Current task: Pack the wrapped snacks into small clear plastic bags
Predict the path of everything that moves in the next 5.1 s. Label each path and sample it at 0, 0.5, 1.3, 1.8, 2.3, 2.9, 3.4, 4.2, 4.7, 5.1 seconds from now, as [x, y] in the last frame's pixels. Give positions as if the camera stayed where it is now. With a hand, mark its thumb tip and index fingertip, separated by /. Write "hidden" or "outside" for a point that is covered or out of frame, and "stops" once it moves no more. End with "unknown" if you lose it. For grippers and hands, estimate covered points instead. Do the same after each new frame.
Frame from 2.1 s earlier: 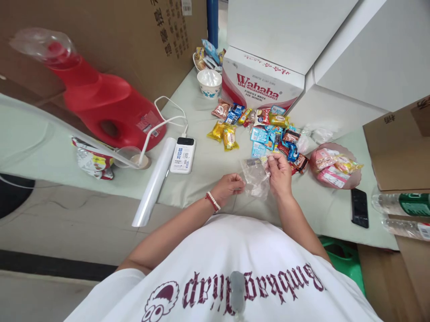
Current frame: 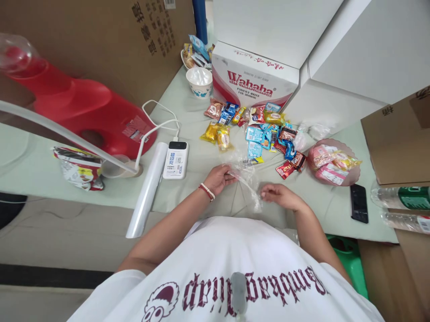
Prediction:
clear plastic film: [245, 182] [256, 180] [249, 179] [255, 180] [243, 168] [247, 168] [241, 172] [245, 182] stops
left hand: [234, 165]/[231, 169] [236, 171]/[231, 173] [227, 173]/[231, 172] [250, 165]/[245, 169] [206, 156]/[204, 161] [235, 170]/[230, 176] [216, 168]/[215, 178] [219, 187]/[226, 184] [223, 211]/[228, 192] [219, 217]/[222, 194]
right hand: [261, 195]/[263, 195] [255, 164]/[255, 164] [250, 157]/[250, 158] [248, 160]/[249, 163] [276, 159]/[279, 163] [264, 171]/[276, 159] [270, 183]/[273, 179] [278, 129]/[274, 124] [271, 123]/[268, 119] [266, 110]/[262, 111]

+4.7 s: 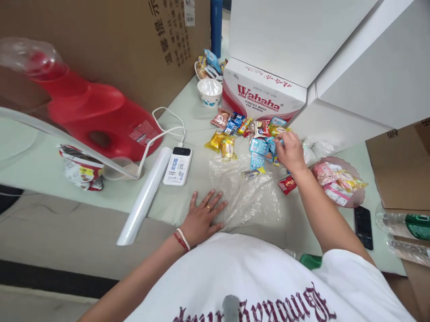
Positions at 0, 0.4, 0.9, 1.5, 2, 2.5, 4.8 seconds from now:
clear plastic film: [247, 192] [247, 192] [247, 192] [247, 192] [241, 193] [240, 188] [368, 164]
red and white snack packet: [261, 128] [261, 129] [261, 127] [242, 206] [243, 205] [243, 205] [370, 172]
left hand: [221, 223]/[228, 203] [216, 230]/[221, 205] [214, 234]/[219, 211] [204, 232]/[220, 218] [207, 213]/[211, 214] [215, 188]/[209, 177] [221, 211]/[224, 201]
right hand: [276, 137]/[274, 133] [272, 124]/[268, 124] [265, 130]/[264, 126] [255, 205]/[261, 197] [271, 217]/[269, 218] [243, 168]/[244, 155] [366, 170]/[381, 163]

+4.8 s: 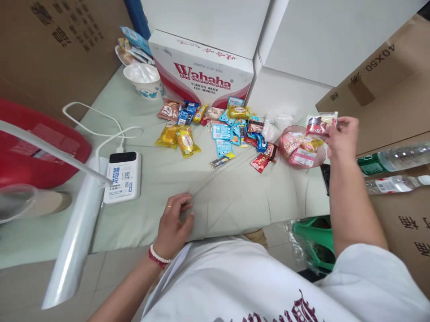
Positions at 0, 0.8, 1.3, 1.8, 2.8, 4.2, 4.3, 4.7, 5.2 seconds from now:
clear plastic film: [321, 124] hidden hidden [301, 130] stops
red and white snack packet: [321, 123] [308, 127] [299, 130] stops
clear plastic film: [271, 131] [272, 128] [269, 128] [224, 213] [202, 210] [207, 193] [207, 190] [222, 160] [209, 179]
left hand: [193, 211]/[194, 199] [189, 214]/[192, 210] [187, 215]/[192, 213] [220, 200]/[221, 200] [198, 211]/[189, 200] [179, 206]/[172, 194] [197, 200]/[186, 184] [214, 178]/[216, 181] [197, 176]/[203, 187]
right hand: [321, 129]/[331, 120] [277, 128]/[285, 124] [280, 125]/[279, 123] unknown

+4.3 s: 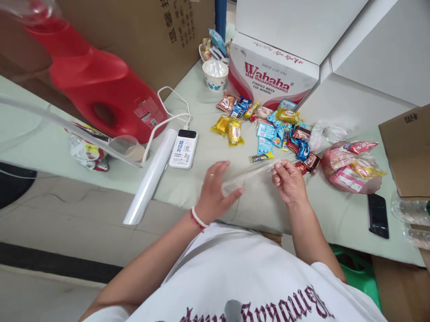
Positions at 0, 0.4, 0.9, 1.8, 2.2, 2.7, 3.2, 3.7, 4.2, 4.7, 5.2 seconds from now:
clear plastic film: [249, 178] [266, 156] [250, 170] [256, 190] [251, 189] [248, 194] [252, 194] stops
brown snack packet: [301, 134] [301, 134] [301, 134] [301, 134] [301, 134] [301, 134] [301, 134] [304, 126] [248, 185] [238, 187] [238, 187]
dark blue snack packet: [302, 150] [302, 150] [302, 150] [302, 150] [302, 150] [302, 150] [302, 150] [302, 150] [302, 150] [302, 147] [248, 184]
left hand: [238, 184]/[231, 168] [254, 171]/[254, 174] [243, 163]/[243, 175] [248, 171]/[238, 171] [236, 174]/[226, 170] [219, 177]/[215, 171] [235, 192]/[239, 175] [230, 191]/[231, 173] [224, 197]/[228, 177] [219, 202]/[229, 182] [219, 201]/[224, 179]
right hand: [276, 164]/[279, 167] [262, 169]/[261, 171] [269, 166]/[263, 169] [275, 174]/[275, 176] [279, 175]/[280, 179] [279, 183]/[280, 187] [303, 171]/[301, 174] [297, 134]/[300, 123] [239, 198]/[243, 179] [296, 150]/[306, 152] [258, 182]/[252, 176]

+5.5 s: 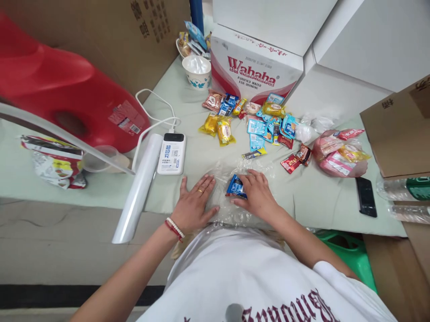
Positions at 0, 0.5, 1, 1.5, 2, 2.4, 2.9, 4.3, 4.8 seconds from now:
clear plastic film: [239, 192] [239, 192] [239, 186] [240, 183] [238, 185] [231, 192] [245, 189] [352, 165] [352, 165]
brown snack packet: [232, 194] hidden hidden hidden hidden hidden hidden [352, 166] [355, 168]
dark blue snack packet: [236, 186] [239, 192] [240, 191] [240, 191] [240, 191] [238, 192] [245, 189] hidden [347, 162]
left hand: [218, 206]/[218, 180] [205, 207]/[218, 187] [209, 203]/[213, 202] [214, 180]/[204, 163] [219, 177]/[217, 176] [208, 181]/[207, 181] [239, 189]/[247, 189] unknown
right hand: [235, 196]/[237, 178] [241, 212]/[240, 185] [266, 209]/[261, 210] [254, 168]/[253, 158] [244, 171]/[241, 171] [248, 209]/[231, 199] [254, 197]/[247, 189] [362, 167]/[363, 155] [387, 154]/[391, 141]

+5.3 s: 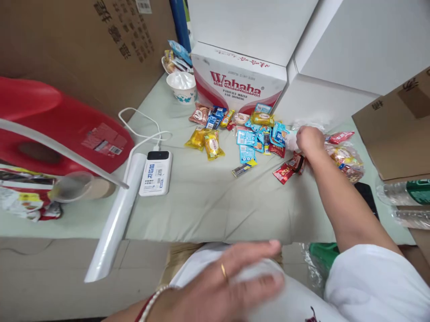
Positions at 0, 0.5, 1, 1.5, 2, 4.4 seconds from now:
white paper cup with blue pattern: [182, 88] [182, 88] [182, 88] [177, 85] [193, 174] [357, 113]
yellow wrapped cake: [212, 145] [212, 145] [212, 132] [234, 142] stops
yellow wrapped cake: [198, 139] [198, 139] [198, 136] [231, 118] stops
right hand: [301, 135]/[300, 134] [291, 129]/[299, 125] [204, 149]/[197, 141] [185, 94]/[184, 92] [216, 190]/[206, 189] unknown

